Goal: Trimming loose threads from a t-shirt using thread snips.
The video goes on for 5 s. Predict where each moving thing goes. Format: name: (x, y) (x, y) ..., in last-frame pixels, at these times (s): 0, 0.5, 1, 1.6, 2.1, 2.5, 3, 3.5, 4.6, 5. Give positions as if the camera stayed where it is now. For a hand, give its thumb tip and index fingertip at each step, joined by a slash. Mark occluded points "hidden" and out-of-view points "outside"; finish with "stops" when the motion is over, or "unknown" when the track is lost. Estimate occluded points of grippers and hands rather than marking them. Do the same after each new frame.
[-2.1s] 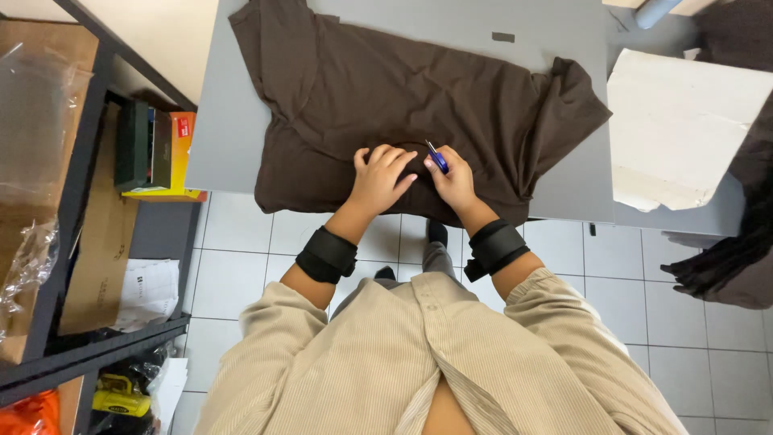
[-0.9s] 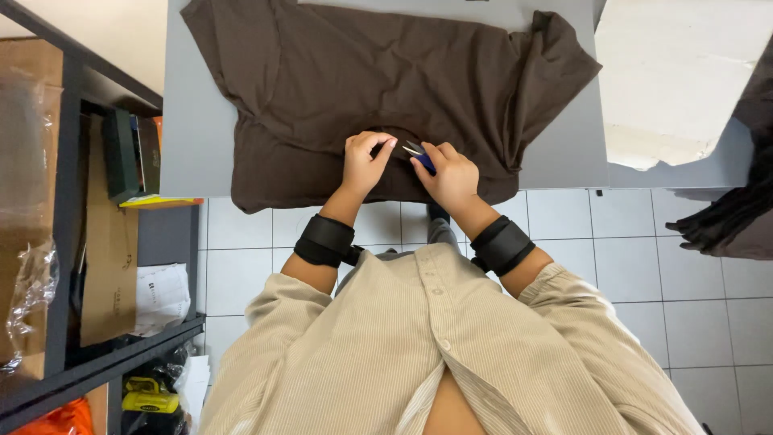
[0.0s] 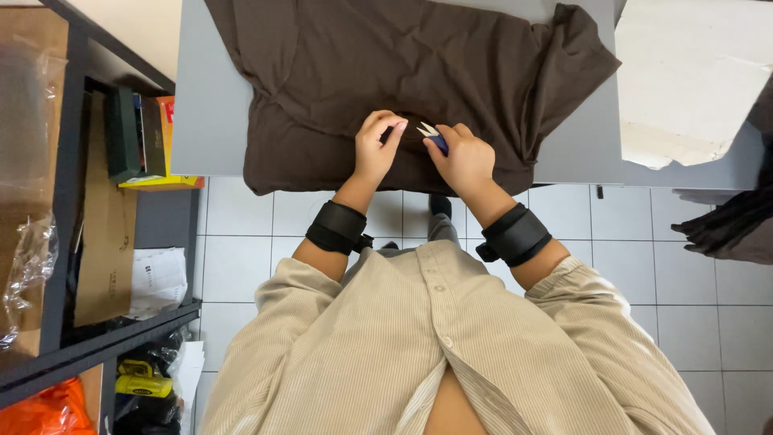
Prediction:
dark brown t-shirt: (399, 82) (404, 84) (405, 85) (393, 79) (403, 74) (403, 74) (403, 74) (403, 74) (415, 65) (422, 70)
blue thread snips: (435, 138) (433, 135) (428, 130) (422, 128) outside outside outside (516, 124) (548, 88) (539, 85)
left hand: (405, 125)/(403, 123) (401, 121)/(403, 119) (412, 136)/(413, 129) (411, 142)/(406, 110) (408, 128)/(407, 109) (409, 121)/(407, 110) (414, 125)/(412, 119) (412, 119)/(414, 103) (327, 131)/(309, 98) (328, 124)/(322, 111)
right hand: (426, 143)/(437, 128) (418, 141)/(432, 127) (415, 133)/(408, 136) (410, 139)/(412, 142) outside/(584, 15) outside outside (519, 139)/(510, 116) (538, 86)/(543, 78) (523, 99)/(523, 84)

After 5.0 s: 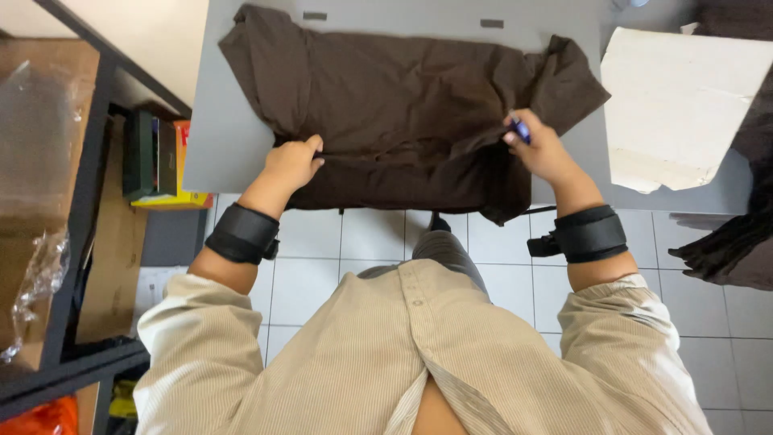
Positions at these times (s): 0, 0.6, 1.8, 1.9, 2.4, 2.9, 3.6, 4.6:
dark brown t-shirt: (411, 111) (406, 120) (435, 65) (442, 67) (440, 82) (451, 90) (469, 95) (461, 95)
blue thread snips: (519, 128) (498, 138) (615, 71) (650, 85) (572, 139) (572, 155) (575, 158) (580, 157)
left hand: (321, 159)/(316, 147) (319, 152)/(313, 142) (352, 175)/(348, 143) (352, 181)/(348, 149) (370, 171)/(363, 147) (427, 182)/(432, 167) (534, 171)/(558, 154) (537, 157)/(537, 155)
right hand: (504, 141)/(505, 127) (506, 151)/(488, 137) (598, 82)/(602, 70) (632, 91)/(639, 79) (541, 144)/(567, 136) (548, 153)/(564, 151) (554, 157)/(566, 157) (572, 157)/(580, 148)

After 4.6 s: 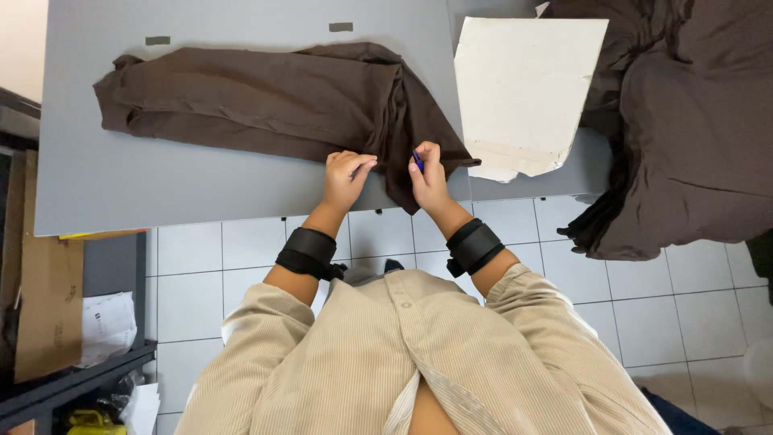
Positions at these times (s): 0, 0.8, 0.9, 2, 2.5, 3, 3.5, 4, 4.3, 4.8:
dark brown t-shirt: (290, 106) (292, 104) (290, 102) (293, 103) (294, 114) (289, 126) (289, 121) (292, 120) (317, 97) (317, 97)
blue thread snips: (418, 160) (390, 170) (390, 169) (394, 170) (394, 174) (400, 180) (397, 175) (403, 178) (433, 158) outside
left hand: (374, 163)/(374, 161) (371, 154)/(371, 151) (371, 154)/(371, 152) (374, 156)/(373, 154) (366, 157)/(369, 154) (385, 185)/(381, 184) (384, 183)/(381, 181) (377, 189)/(374, 187) (307, 183)/(304, 179) (244, 170)/(237, 157)
right hand: (411, 160)/(417, 151) (383, 173)/(389, 157) (382, 173)/(388, 158) (385, 175)/(390, 163) (387, 179)/(393, 163) (386, 180)/(390, 170) (391, 178)/(392, 168) (399, 180)/(399, 170) (421, 156)/(420, 156) outside

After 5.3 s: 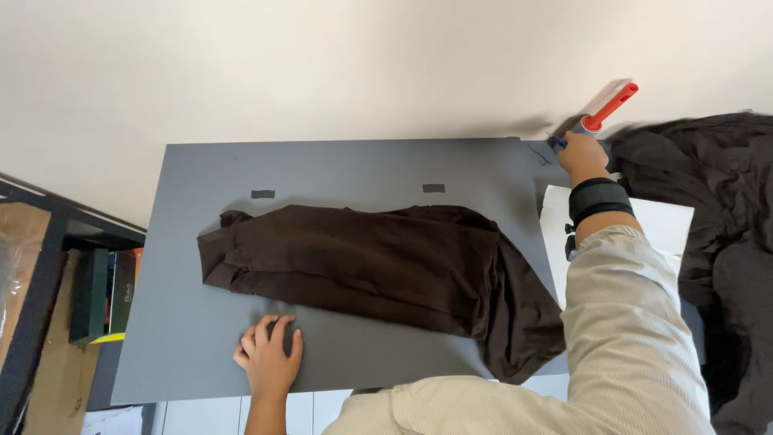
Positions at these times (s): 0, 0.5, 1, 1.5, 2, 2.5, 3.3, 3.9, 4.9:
dark brown t-shirt: (384, 268) (384, 268) (368, 271) (377, 284) (387, 278) (392, 280) (392, 300) (391, 302) (414, 287)
blue thread snips: (559, 143) (457, 218) (435, 318) (512, 354) (554, 376) (564, 351) (464, 321) (461, 321) (496, 333)
left hand: (298, 337)/(291, 322) (291, 332)/(284, 318) (288, 336)/(282, 324) (274, 335)/(266, 321) (359, 336)/(358, 314) (388, 340)/(392, 333) (265, 350)/(260, 323) (258, 347)/(262, 327) (313, 364)/(306, 352)
right hand: (565, 150)/(566, 133) (456, 223)/(472, 216) (456, 325)/(449, 309) (490, 341)/(495, 332) (522, 368)/(540, 353) (534, 349)/(554, 336) (466, 343)/(478, 305) (470, 348)/(482, 320) (484, 311)/(493, 318)

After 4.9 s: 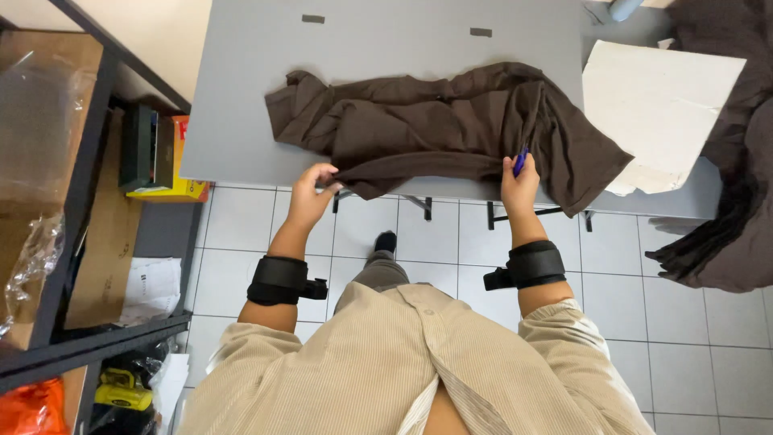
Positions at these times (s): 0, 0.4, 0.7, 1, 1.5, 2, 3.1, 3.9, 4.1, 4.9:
dark brown t-shirt: (441, 130) (444, 130) (445, 137) (430, 140) (426, 146) (426, 146) (415, 163) outside (455, 83) (440, 98)
blue thread snips: (519, 162) (510, 156) (500, 164) (478, 169) (614, 150) (631, 145) (633, 152) hidden hidden (628, 153)
left hand: (340, 186)/(334, 172) (342, 212)/(329, 171) (323, 188)/(310, 165) (314, 162)/(297, 139) (319, 157)/(298, 132) (316, 151)/(294, 127) (325, 118)/(322, 90) (301, 32)/(298, 8) (325, 140)/(328, 124) (403, 178)/(398, 164)
right hand: (508, 156)/(515, 163) (498, 153)/(509, 159) (492, 165)/(503, 164) (472, 179)/(480, 168) (594, 158)/(602, 152) (624, 165)/(651, 152) (504, 143)/(494, 97) (609, 46)/(644, 13) (571, 129)/(582, 114) (624, 168)/(642, 149)

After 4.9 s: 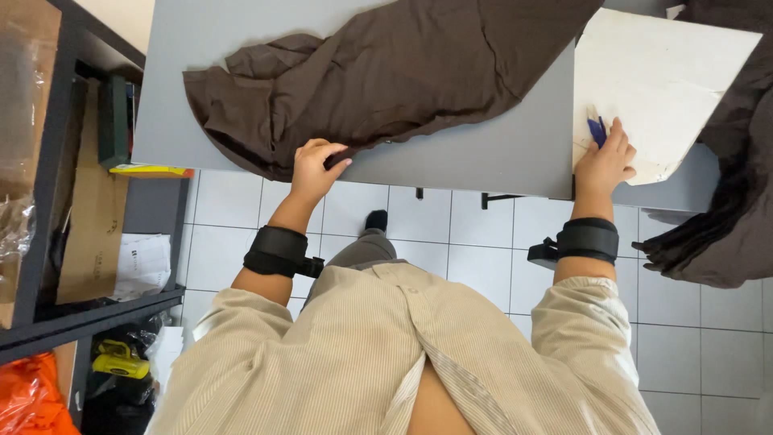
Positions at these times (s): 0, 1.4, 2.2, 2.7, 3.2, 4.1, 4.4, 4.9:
dark brown t-shirt: (393, 75) (381, 90) (388, 92) (386, 93) (389, 95) stops
blue thread snips: (597, 130) (361, 166) (363, 168) (364, 167) (365, 167) (365, 164) stops
left hand: (350, 163)/(343, 148) (349, 169)/(338, 163) stops
right hand: (592, 147)/(611, 126) (356, 173)/(357, 156) (356, 176)/(358, 160) (356, 174)/(357, 159) (357, 174)/(357, 159) (358, 169)/(359, 158) stops

